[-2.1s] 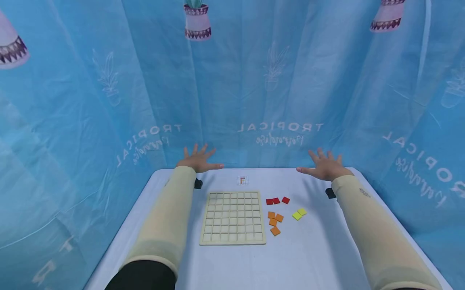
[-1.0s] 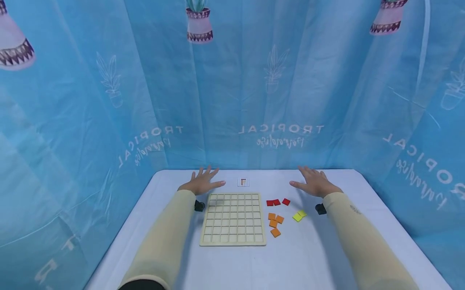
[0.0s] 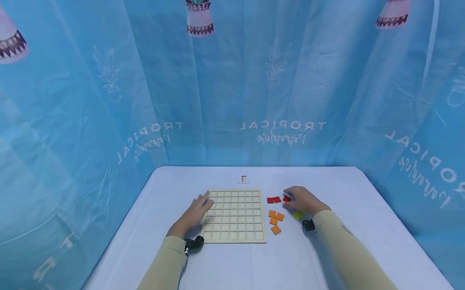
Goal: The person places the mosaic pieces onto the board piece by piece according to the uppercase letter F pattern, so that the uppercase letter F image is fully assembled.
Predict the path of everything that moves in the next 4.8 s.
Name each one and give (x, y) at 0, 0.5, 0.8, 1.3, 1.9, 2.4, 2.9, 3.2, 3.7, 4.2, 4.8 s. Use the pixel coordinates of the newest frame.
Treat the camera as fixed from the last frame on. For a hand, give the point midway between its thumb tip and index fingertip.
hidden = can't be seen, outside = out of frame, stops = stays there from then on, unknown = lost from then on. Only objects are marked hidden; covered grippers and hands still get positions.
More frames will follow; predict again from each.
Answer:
red square mosaic tile: (286, 199) (286, 198) (286, 198) (284, 196) (272, 193) (256, 195) (249, 195) (244, 195) (237, 196) (229, 197) (227, 198)
left hand: (207, 195) (209, 210) stops
right hand: (278, 199) (278, 201) (279, 200) (276, 196) (264, 194) (250, 195) (243, 194) (237, 195) (232, 196) (224, 197) (220, 198)

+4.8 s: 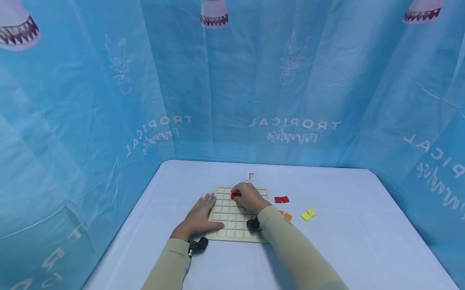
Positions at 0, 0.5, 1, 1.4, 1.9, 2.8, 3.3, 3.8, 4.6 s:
red square mosaic tile: (278, 200) (278, 200) (278, 200) (278, 200) (278, 200) (278, 200) (278, 198) (278, 197) (273, 192)
right hand: (228, 195) (227, 195) (233, 192) (256, 187) (274, 192) (273, 199) (273, 197) (273, 196) (269, 191)

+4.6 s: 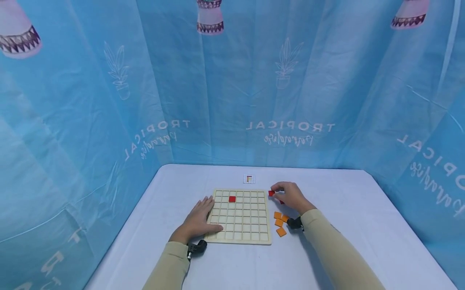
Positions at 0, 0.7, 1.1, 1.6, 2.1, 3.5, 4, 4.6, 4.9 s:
red square mosaic tile: (271, 193) (259, 191) (254, 194) (250, 195) (243, 199) (239, 199) stops
right hand: (267, 193) (254, 190) (249, 193) (244, 194) (238, 197) (253, 192) (272, 195) (276, 197) (277, 199)

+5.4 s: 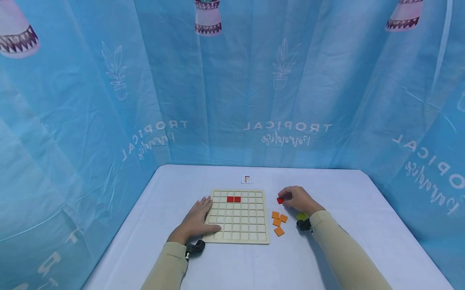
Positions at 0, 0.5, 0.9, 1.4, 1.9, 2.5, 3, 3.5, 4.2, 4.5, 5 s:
red square mosaic tile: (280, 201) (280, 200) (280, 200) (276, 195) (272, 191) (267, 190) (261, 192) (257, 194) (252, 197) (247, 199) (244, 200)
right hand: (274, 200) (274, 200) (274, 199) (271, 195) (267, 192) (261, 190) (256, 191) (251, 194) (246, 196) (242, 198) (239, 198)

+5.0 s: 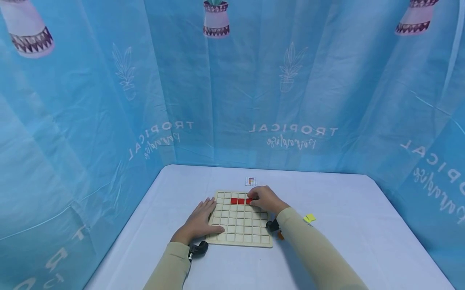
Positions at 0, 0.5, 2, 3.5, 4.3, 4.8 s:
right hand: (243, 200) (243, 199) (272, 207) (279, 221) (279, 217) (276, 213)

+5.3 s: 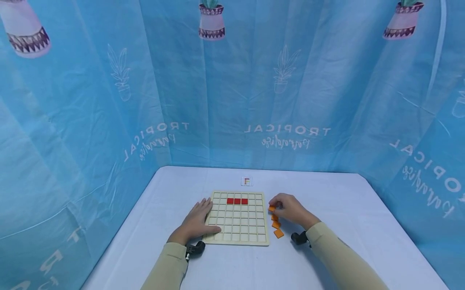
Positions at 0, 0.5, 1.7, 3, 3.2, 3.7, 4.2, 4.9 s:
orange square mosaic tile: (272, 209) (266, 207) (247, 203) (233, 208) stops
right hand: (265, 208) (260, 205) (241, 202) (227, 207) (226, 207) stops

